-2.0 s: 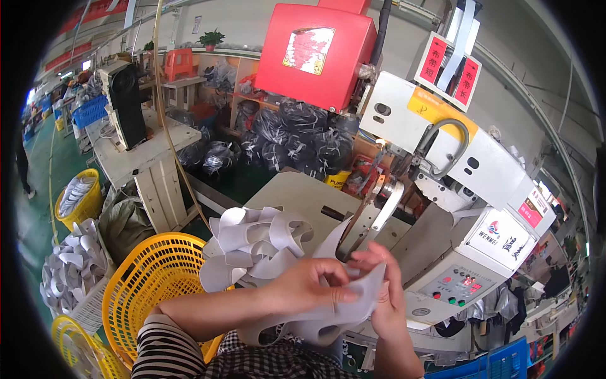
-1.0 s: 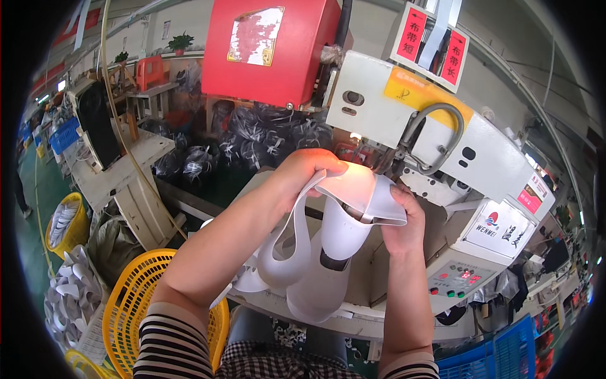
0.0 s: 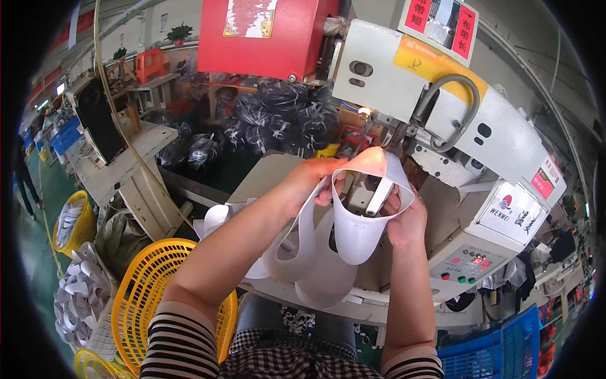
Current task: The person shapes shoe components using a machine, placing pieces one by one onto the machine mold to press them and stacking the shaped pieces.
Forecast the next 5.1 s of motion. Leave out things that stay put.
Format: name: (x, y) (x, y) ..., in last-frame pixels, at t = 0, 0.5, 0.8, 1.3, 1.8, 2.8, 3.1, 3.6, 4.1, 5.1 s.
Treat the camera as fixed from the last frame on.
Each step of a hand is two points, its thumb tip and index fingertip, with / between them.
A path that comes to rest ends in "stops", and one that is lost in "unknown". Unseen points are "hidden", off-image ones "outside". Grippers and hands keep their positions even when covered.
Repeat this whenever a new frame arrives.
white fabric shoe upper: (365, 210) (351, 232) (350, 250) (327, 273) (327, 273) (327, 273) (327, 273) (327, 273) (327, 273) hidden
white fabric shoe upper: (292, 246) (285, 263) (293, 286) (282, 288) (343, 279) (365, 203) (360, 205) (360, 206) (352, 227) (328, 279)
left hand: (341, 158)/(338, 176) (338, 171)/(340, 186) (332, 199)/(340, 211) (308, 215)/(308, 226) (315, 216)/(341, 220) (353, 144)/(363, 149) (350, 152)/(359, 162) (347, 149)/(354, 158) (342, 158)/(355, 170) (256, 230)/(254, 217)
right hand: (406, 175)/(398, 184) (401, 187)/(387, 196) (382, 205)/(368, 210) (367, 245)/(369, 247) (338, 269)/(338, 250) (412, 171)/(399, 163) (401, 179)/(389, 174) (402, 181)/(394, 179) (398, 181)/(383, 182) (292, 277)/(292, 270)

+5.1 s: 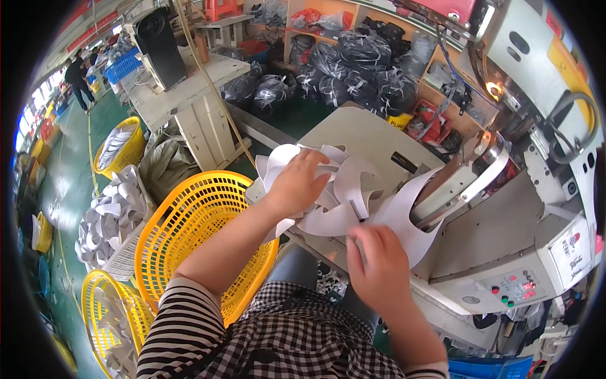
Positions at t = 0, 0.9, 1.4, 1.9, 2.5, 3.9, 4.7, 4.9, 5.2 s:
white fabric shoe upper: (336, 204) (342, 181) (411, 290) (472, 211) (468, 177) (436, 207) (394, 237) stops
white fabric shoe upper: hidden hidden hidden hidden hidden hidden (329, 236) (329, 236) (318, 239)
bunch of white shoe uppers: (289, 171) (289, 171) (289, 171) (289, 171) (289, 171) (289, 171) (289, 171) (289, 171) (306, 188)
left hand: (326, 179)/(326, 164) (316, 213)/(304, 159) (398, 273)/(399, 249) (471, 146)/(467, 152) (470, 110)/(476, 121) (453, 126)/(458, 142) (351, 159)/(345, 152) (321, 197)/(330, 185) (320, 203)/(335, 192)
right hand: (358, 241)/(360, 234) (412, 180)/(401, 164) (412, 269)/(427, 238) (500, 213)/(488, 203) (504, 165)/(497, 155) (490, 170)/(468, 172) (434, 246)/(446, 240) (326, 251)/(330, 242) (321, 288)/(321, 284)

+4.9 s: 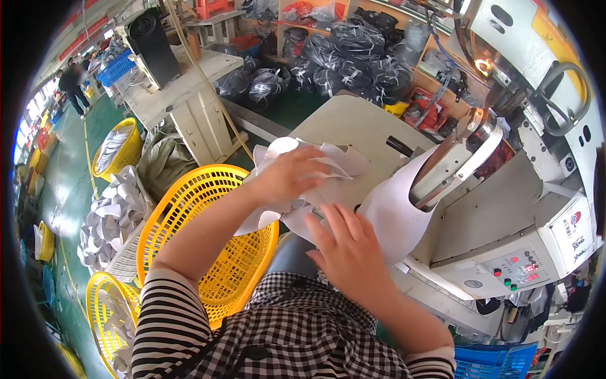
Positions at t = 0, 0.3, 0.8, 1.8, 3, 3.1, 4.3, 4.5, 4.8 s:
white fabric shoe upper: (301, 224) (316, 225) (317, 239) (312, 260) (321, 259) (322, 262) (464, 165) (459, 160) (454, 162)
bunch of white shoe uppers: (294, 171) (303, 175) (301, 189) (302, 172) (301, 184) (300, 188) (349, 204) stops
left hand: (319, 183)/(327, 170) (319, 190)/(333, 178) (323, 177)/(333, 172) (297, 126)/(306, 118) (295, 196)/(294, 192) (299, 196)/(299, 192) (471, 113)/(465, 112) (465, 104)/(460, 109) (463, 96)/(467, 105)
right hand: (324, 236)/(328, 226) (321, 273)/(321, 270) (323, 288)/(317, 284) (311, 294)/(310, 283) (332, 296)/(329, 290) (334, 298)/(329, 293) (500, 156)/(495, 151) (499, 151)/(492, 143) (499, 145)/(486, 133)

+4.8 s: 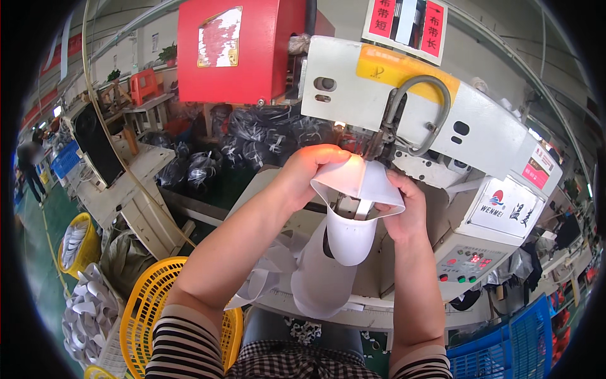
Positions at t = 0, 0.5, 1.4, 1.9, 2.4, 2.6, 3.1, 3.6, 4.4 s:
white fabric shoe upper: (355, 208) (350, 215) (342, 245) (329, 261) (322, 289) stops
white fabric shoe upper: hidden hidden hidden hidden hidden hidden (256, 251) (245, 234) (249, 243)
bunch of white shoe uppers: (265, 273) (265, 273) (265, 273) (265, 273) (265, 273) (265, 273) (229, 287) (247, 281) (253, 281)
left hand: (344, 151)/(352, 156) (330, 157)/(341, 166) (324, 174)/(339, 187) (316, 195)/(310, 205) (224, 236)/(224, 231) (241, 257)/(243, 250) (234, 234)/(232, 231) (232, 204)/(240, 210) (246, 279)/(235, 239)
right hand: (394, 175)/(381, 169) (389, 184)/(378, 186) (384, 188)/(369, 191) (373, 208)/(366, 211) (322, 305)/(324, 295) (265, 281)/(259, 271) (266, 295)/(265, 292) (268, 300)/(268, 298) (258, 230)/(266, 225)

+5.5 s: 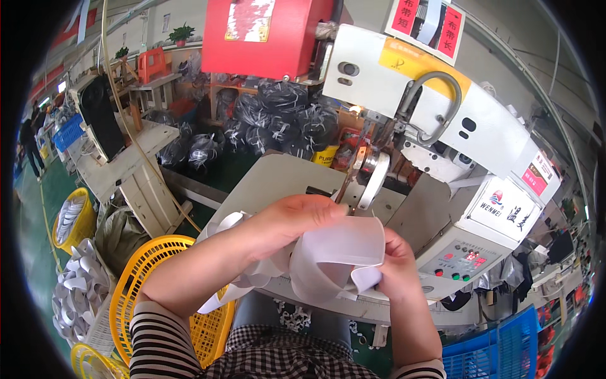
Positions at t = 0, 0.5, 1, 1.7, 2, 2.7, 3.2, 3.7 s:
white fabric shoe upper: (346, 248) (362, 186) (359, 189) (356, 200) (352, 220) (332, 249) (318, 261) (318, 261)
white fabric shoe upper: hidden hidden hidden hidden hidden hidden (261, 252) (234, 248)
left hand: (341, 215)/(344, 219) (346, 146)/(344, 149) (351, 137)/(357, 144) (344, 144)/(354, 151) (346, 152)/(356, 167) (326, 176)/(320, 180) (249, 227)/(243, 217) (240, 274)/(216, 243)
right hand: (368, 252)/(362, 232) (395, 173)/(395, 173) (401, 164)/(388, 160) (391, 179)/(386, 169) (396, 174)/(384, 177) (375, 196)/(369, 197) (311, 301)/(314, 293) (237, 252)/(240, 232)

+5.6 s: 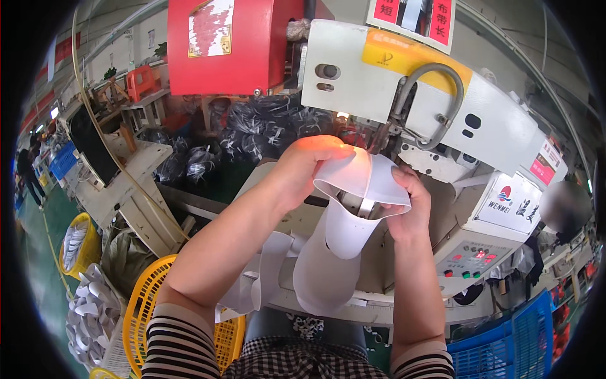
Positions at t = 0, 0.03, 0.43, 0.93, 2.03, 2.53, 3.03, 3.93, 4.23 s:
white fabric shoe upper: (356, 201) (356, 201) (352, 210) (351, 210) (327, 265) (296, 263) stops
white fabric shoe upper: hidden hidden hidden hidden hidden (269, 258) (251, 289) (259, 221) (271, 216)
white fabric shoe upper: hidden hidden hidden hidden hidden (222, 250) (222, 250) (197, 294) (217, 310)
left hand: (343, 148)/(348, 151) (344, 146)/(350, 150) (344, 147)/(358, 159) (338, 150)/(352, 159) (326, 193)/(320, 197) (255, 273)/(255, 256) (247, 274)/(255, 255) (231, 326)/(233, 324) (216, 340)/(210, 330)
right hand: (398, 173)/(390, 167) (398, 172)/(389, 165) (397, 172)/(387, 184) (392, 182)/(388, 189) (373, 202)/(369, 209) (269, 318)/(264, 306) (266, 279)/(271, 276) (256, 187)/(265, 186) (269, 165)/(278, 166)

